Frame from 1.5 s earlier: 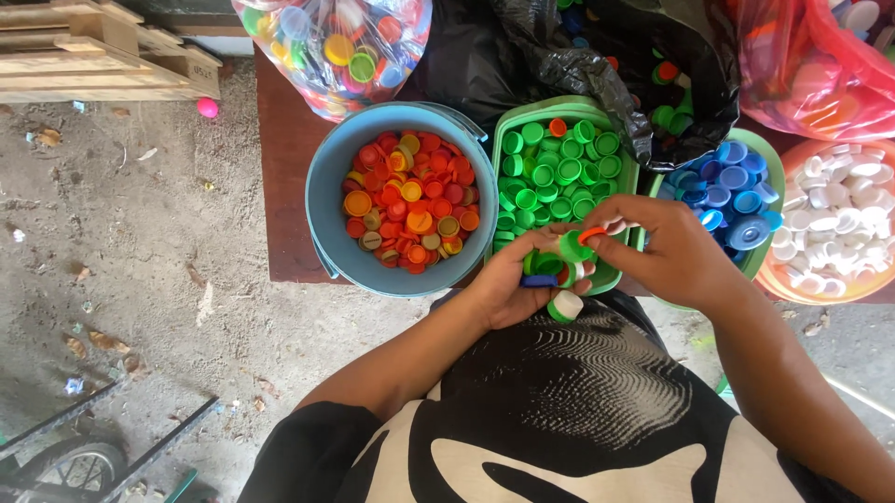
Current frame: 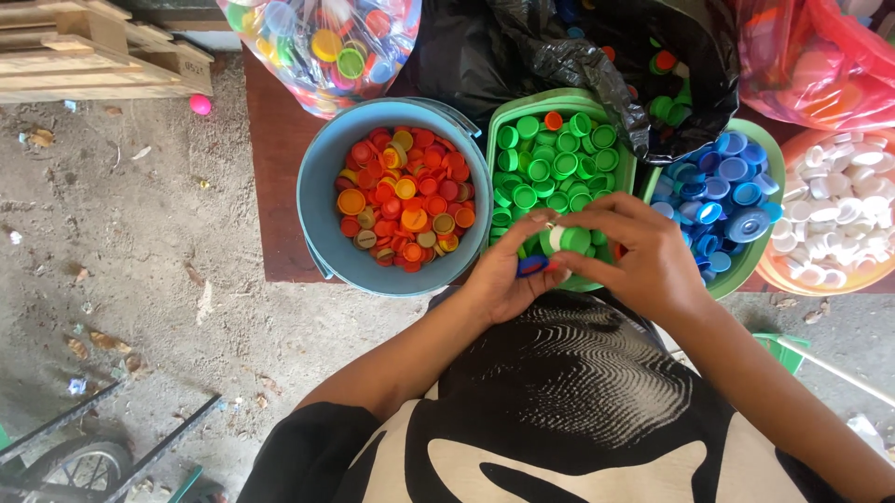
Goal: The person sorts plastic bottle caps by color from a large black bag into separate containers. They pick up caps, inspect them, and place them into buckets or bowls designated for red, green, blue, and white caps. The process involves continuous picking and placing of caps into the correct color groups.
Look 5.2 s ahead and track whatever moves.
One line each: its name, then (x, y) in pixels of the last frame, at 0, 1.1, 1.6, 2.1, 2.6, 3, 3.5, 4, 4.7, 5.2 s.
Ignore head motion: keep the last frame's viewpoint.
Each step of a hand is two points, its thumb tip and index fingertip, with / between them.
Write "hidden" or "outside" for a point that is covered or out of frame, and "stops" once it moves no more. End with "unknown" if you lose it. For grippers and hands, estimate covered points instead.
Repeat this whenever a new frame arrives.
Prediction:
dark blue bottle cap: (531, 264) (568, 275) (616, 299) (652, 320) (667, 318) (689, 318) (692, 314) (680, 316) (598, 301) (558, 284)
yellow bottle cap: hidden (579, 231) (623, 252) (636, 278) (640, 274) (661, 273) (661, 268) (662, 265) (646, 256) (608, 242)
white bottle cap: (555, 239) (748, 175) (748, 175) (748, 175) (748, 175) (748, 175) (731, 190) (889, 214) hidden hidden
white bottle cap: hidden (595, 262) (683, 284) hidden hidden hidden hidden hidden hidden hidden
green bottle cap: (573, 242) (579, 258) (631, 281) (659, 303) (670, 299) (695, 300) (703, 293) (692, 292) (614, 282) (573, 259)
left hand: (535, 219)/(551, 215) (589, 233)/(612, 228) (639, 264)/(652, 254) (668, 286)/(677, 269) (676, 287)/(682, 267) (703, 282)/(706, 261) (703, 283)/(711, 252) (692, 284)/(707, 247) (615, 272)/(655, 247) (587, 229)/(611, 244)
right hand: (561, 262)/(567, 217) (811, 241)/(849, 207) (676, 302)/(676, 258) (823, 250)/(838, 203) (743, 196)/(750, 173) (729, 185)/(735, 170) (714, 202)/(719, 178) (837, 226)/(839, 199) (671, 273)/(665, 247) (629, 265)/(641, 242)

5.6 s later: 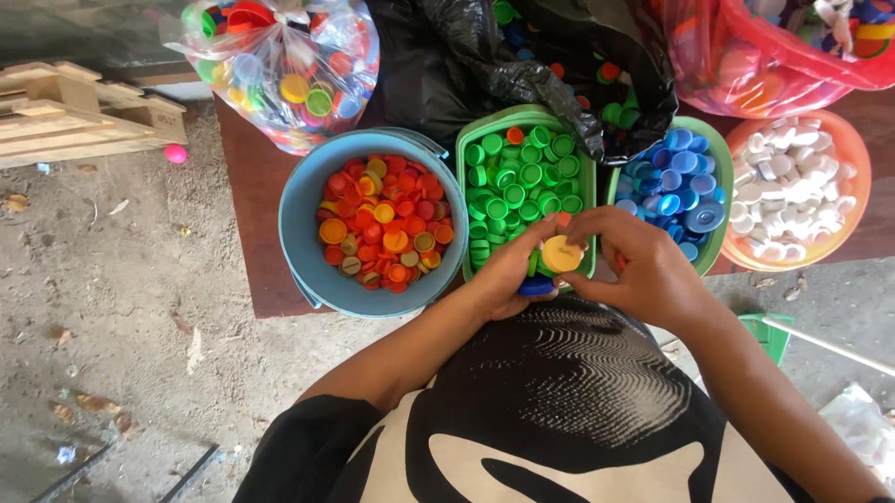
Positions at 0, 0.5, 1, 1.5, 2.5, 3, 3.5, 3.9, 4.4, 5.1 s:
dark blue bottle cap: (536, 286) (533, 285) (535, 295) (541, 291) (507, 290) (519, 290) (522, 294) (522, 291) (517, 286) (529, 257)
yellow bottle cap: (561, 253) (642, 190) (379, 268) stops
green bottle cap: (543, 265) (547, 258) (550, 270) (553, 263) (507, 263) (520, 263) (528, 260) (547, 240) (562, 220) hidden
red-orange bottle cap: hidden hidden hidden hidden hidden hidden hidden (530, 267) (523, 264) (532, 249)
orange bottle cap: hidden hidden hidden hidden (528, 248) (556, 232) hidden hidden hidden hidden
left hand: (549, 220)/(573, 223) (554, 230)/(579, 246) (563, 230)/(586, 232) (558, 228)/(585, 237) (509, 230)/(531, 244) (530, 238)/(547, 236) (520, 220)/(547, 236) (531, 220)/(547, 241) (526, 220)/(548, 242) (518, 229)/(544, 223)
right hand: (568, 282)/(575, 244) (657, 198)/(648, 184) (568, 266)/(568, 252) (581, 260)/(575, 226) (546, 260)/(540, 239) (559, 254)/(567, 243) (531, 277)/(531, 244) (543, 261)/(554, 237) (569, 237)/(567, 218) (541, 275)/(537, 231)

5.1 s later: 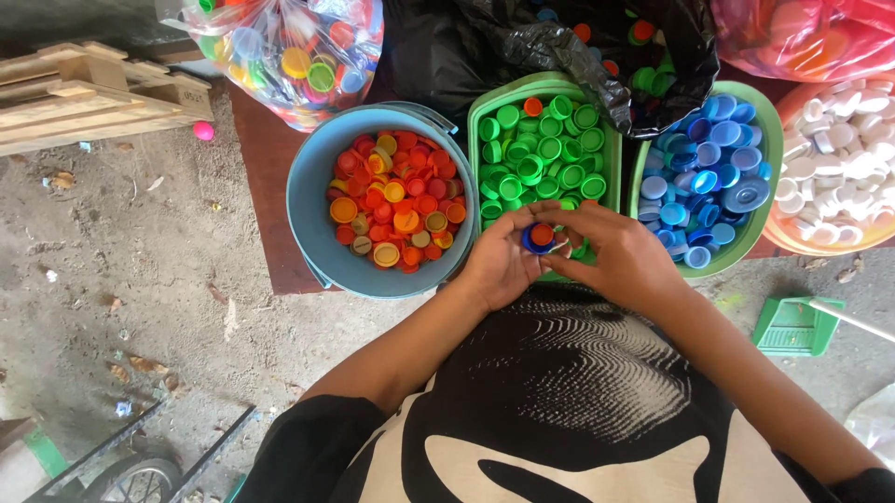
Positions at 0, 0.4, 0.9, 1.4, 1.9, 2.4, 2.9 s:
dark blue bottle cap: (537, 243) (542, 247) (557, 251) (551, 237) (554, 250) (711, 187) hidden
red-orange bottle cap: (541, 233) (554, 242) (600, 206) (404, 140) hidden hidden hidden
orange bottle cap: hidden hidden (653, 224) (701, 221) (749, 217) (796, 214) (650, 198)
left hand: (526, 213)/(555, 206) (528, 211)/(567, 200) (552, 224)/(582, 215) (547, 215)/(571, 207) (532, 226)/(559, 204) (406, 209)/(409, 175) (519, 200)/(535, 185)
right hand: (548, 263)/(544, 217) (550, 248)/(557, 223) (603, 212)/(605, 198) (571, 236)/(562, 199) (559, 262)/(549, 234) (880, 168)/(798, 153) (707, 142)/(625, 144)

